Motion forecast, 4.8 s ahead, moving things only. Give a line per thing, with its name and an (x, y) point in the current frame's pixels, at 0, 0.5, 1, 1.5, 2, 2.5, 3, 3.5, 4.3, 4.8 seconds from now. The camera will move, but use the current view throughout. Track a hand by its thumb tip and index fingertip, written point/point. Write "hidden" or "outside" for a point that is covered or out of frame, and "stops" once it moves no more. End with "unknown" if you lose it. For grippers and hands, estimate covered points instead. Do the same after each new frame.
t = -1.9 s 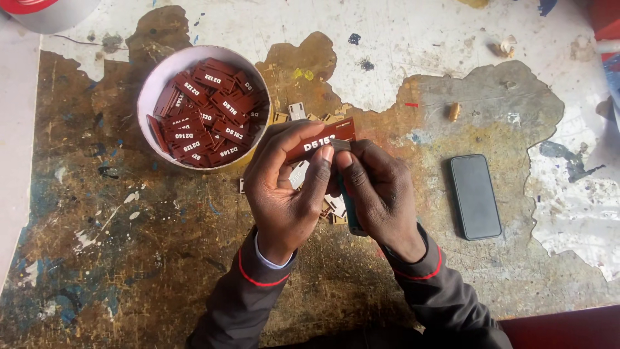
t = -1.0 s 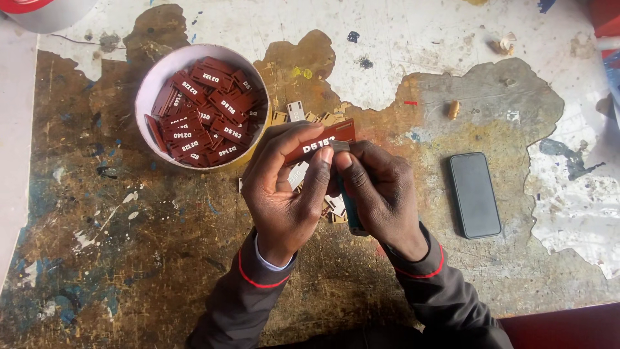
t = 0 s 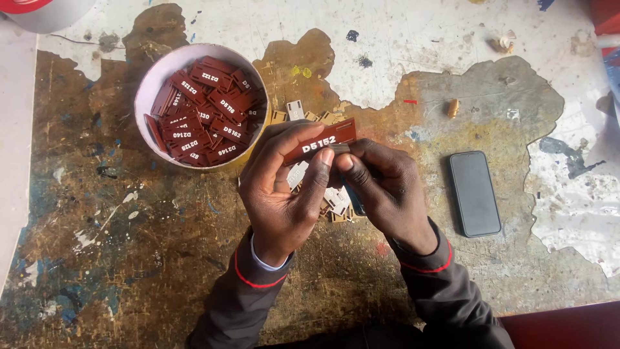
dark red tag marked D5 152: (319, 143) (319, 144) (315, 149) (313, 150) (308, 146) (307, 143) (311, 147) (295, 142) (310, 144) (318, 144)
teal utility knife: (352, 189) (341, 156) (341, 157) (339, 159) (337, 160) (368, 183) (361, 165) (341, 170) (358, 189) (399, 183)
left hand: (322, 151)/(319, 130) (311, 150)/(317, 133) (315, 153)/(314, 139) (309, 155)/(311, 140) (313, 154)/(304, 132) (308, 153)/(302, 131) (315, 155)/(310, 136) (302, 149)/(289, 130) (315, 154)/(307, 129) (323, 158)/(318, 129)
right hand: (340, 160)/(333, 171) (341, 162)/(327, 167) (340, 166)/(330, 175) (339, 168)/(327, 171) (333, 171)/(326, 177) (375, 154)/(355, 165) (362, 173)/(351, 164) (342, 180)/(329, 173) (343, 195)/(340, 151) (360, 169)/(385, 133)

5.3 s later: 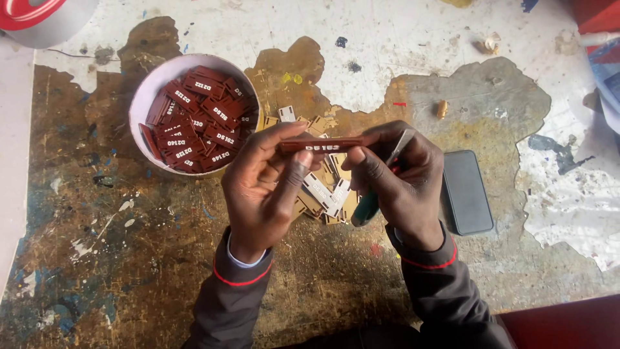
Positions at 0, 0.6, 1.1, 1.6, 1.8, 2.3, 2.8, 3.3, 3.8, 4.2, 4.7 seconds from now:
dark red tag marked D5 152: (322, 145) (328, 137) (361, 115) (353, 117) (340, 121) (262, 115) (222, 126) stops
teal utility knife: (382, 179) (385, 174) (406, 161) (402, 163) (390, 150) (373, 153) (358, 156) (343, 159) (343, 164) (348, 162) (349, 164)
dark red tag marked D5 166: hidden hidden hidden hidden hidden hidden hidden hidden (297, 120) (298, 125) (279, 117)
left hand: (306, 157)/(300, 129) (305, 157)/(306, 127) (297, 140)/(297, 119) (305, 136)/(305, 126) (278, 132)/(282, 129) (281, 139)/(284, 144) (287, 141)/(286, 128) (282, 143)/(290, 125) (293, 135)/(290, 114) (290, 139)/(297, 117) (288, 130)/(284, 129)
right hand: (354, 150)/(361, 148) (360, 142)/(366, 133) (388, 121)/(396, 103) (379, 119)/(380, 114) (357, 126)/(364, 122) (266, 118)/(266, 118) (249, 122)/(245, 79) (319, 141)/(357, 111) (323, 166)/(342, 143) (327, 161)/(348, 137) (341, 165)/(342, 145)

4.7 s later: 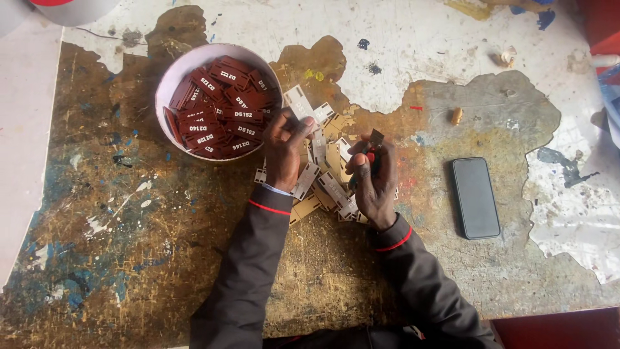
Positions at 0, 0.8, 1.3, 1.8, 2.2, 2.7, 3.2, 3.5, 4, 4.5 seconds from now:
teal utility knife: (368, 158) (359, 171) (353, 185) (354, 187) stops
dark red tag marked D5 166: (301, 108) (330, 131) (320, 128) stops
left hand: (310, 121)/(305, 120) (341, 139)/(322, 112) (334, 131)/(312, 114) (337, 132)/(310, 112) (338, 132)/(311, 113) (339, 134)/(314, 114) stops
right hand: (361, 157)/(362, 139) (365, 145)/(356, 137) (349, 150)/(340, 151) stops

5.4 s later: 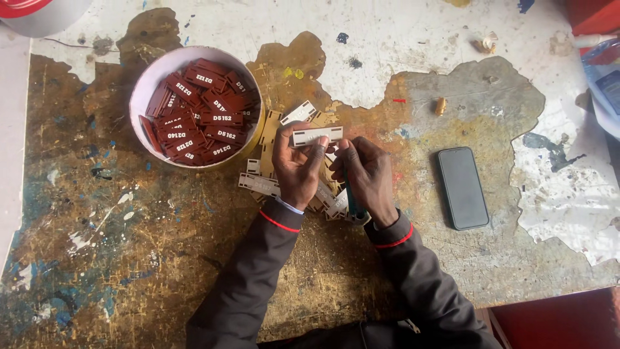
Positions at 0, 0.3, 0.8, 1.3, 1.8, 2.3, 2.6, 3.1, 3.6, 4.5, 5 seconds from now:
teal utility knife: (349, 190) (352, 192) (352, 190) (352, 192) (354, 199) (358, 197) (364, 185) (358, 186) stops
dark red tag marked D5 166: (318, 136) (321, 137) (323, 139) (323, 138) (320, 137) (325, 136) (336, 145) (331, 155) (326, 150) (324, 147) (321, 145)
thin masking film strip: hidden hidden hidden hidden hidden hidden hidden hidden (339, 147) (330, 150) (325, 156)
left hand: (324, 141)/(307, 128) (327, 143)/(312, 131) (328, 143)/(315, 130) (326, 143)/(316, 131) (318, 140)/(309, 128) (321, 140)/(315, 125) (329, 150)/(342, 132) (324, 168)/(339, 131) (322, 172)/(329, 128) (313, 167)/(323, 120) (307, 164)/(320, 117)
right hand: (343, 140)/(334, 157) (344, 141)/(336, 160) (344, 141)/(337, 159) (342, 141)/(336, 161) (334, 147)/(333, 166) (337, 145)/(343, 139) (351, 139)/(352, 144) (339, 151)/(342, 156) (341, 153)/(345, 156) (339, 156)/(344, 158) (335, 160)/(340, 163)

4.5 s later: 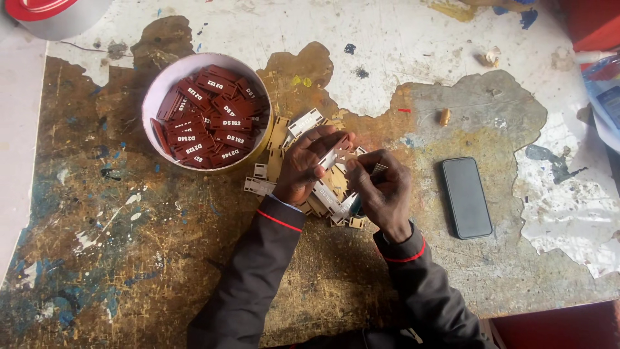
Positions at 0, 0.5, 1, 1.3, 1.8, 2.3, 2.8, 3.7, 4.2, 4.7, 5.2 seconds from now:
teal utility knife: (362, 195) (364, 195) (364, 199) (367, 202) (381, 186) (391, 169) (371, 177) (336, 189) (345, 195) stops
dark red tag marked D5 166: (333, 153) (330, 152) (330, 152) (329, 150) (314, 137) (313, 137) (311, 132) (317, 135) (332, 143) (336, 145) (337, 146)
thin masking film strip: (339, 157) (334, 162) (334, 166) (347, 173) (362, 147) (402, 135) (380, 93) stops
left hand: (323, 173)/(333, 127) (317, 170)/(330, 124) (311, 165)/(331, 124) (312, 161)/(331, 122) (289, 143)/(312, 118) (288, 136)/(314, 120) (288, 132)/(310, 115) (316, 153)/(319, 115) (331, 159)/(339, 123) (331, 156)/(341, 128) (332, 156)/(344, 134)
right hand: (348, 163)/(353, 165) (345, 166)/(349, 169) (344, 175)/(352, 178) (355, 174)/(360, 178) (366, 146)/(366, 151) (412, 124)/(403, 116) (376, 141)/(406, 124) (329, 165)/(322, 167) (335, 163)/(328, 173) (343, 163)/(332, 166) (342, 164)/(332, 168)

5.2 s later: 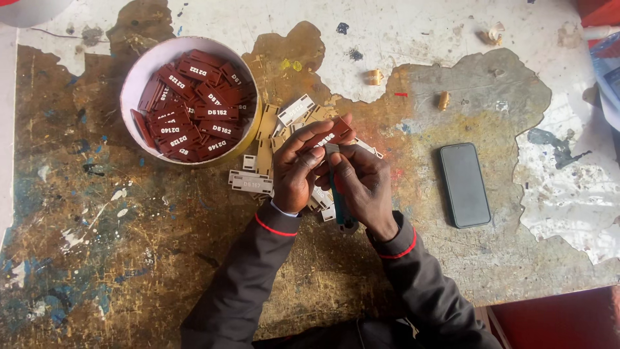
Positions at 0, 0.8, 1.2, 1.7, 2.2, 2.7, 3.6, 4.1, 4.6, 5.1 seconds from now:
teal utility knife: (338, 188) (338, 188) (354, 191) (356, 187) (357, 187) (357, 184) (360, 172) (352, 179) (347, 169) (360, 163)
left hand: (320, 149)/(332, 125) (310, 148)/(324, 115) (330, 162)/(321, 112) (330, 156)/(328, 116) (330, 153)/(334, 119) (330, 151)/(347, 124) (333, 149)/(339, 120) (330, 149)/(327, 117) (323, 149)/(322, 118) (332, 150)/(332, 122)
right hand: (331, 157)/(321, 161) (327, 160)/(319, 162) (339, 154)/(329, 153) (330, 162)/(331, 138) (330, 164)/(329, 158) (326, 152)/(329, 148) (338, 148)/(340, 140) (329, 162)/(342, 152) (328, 157)/(337, 153) (347, 160)/(346, 146)

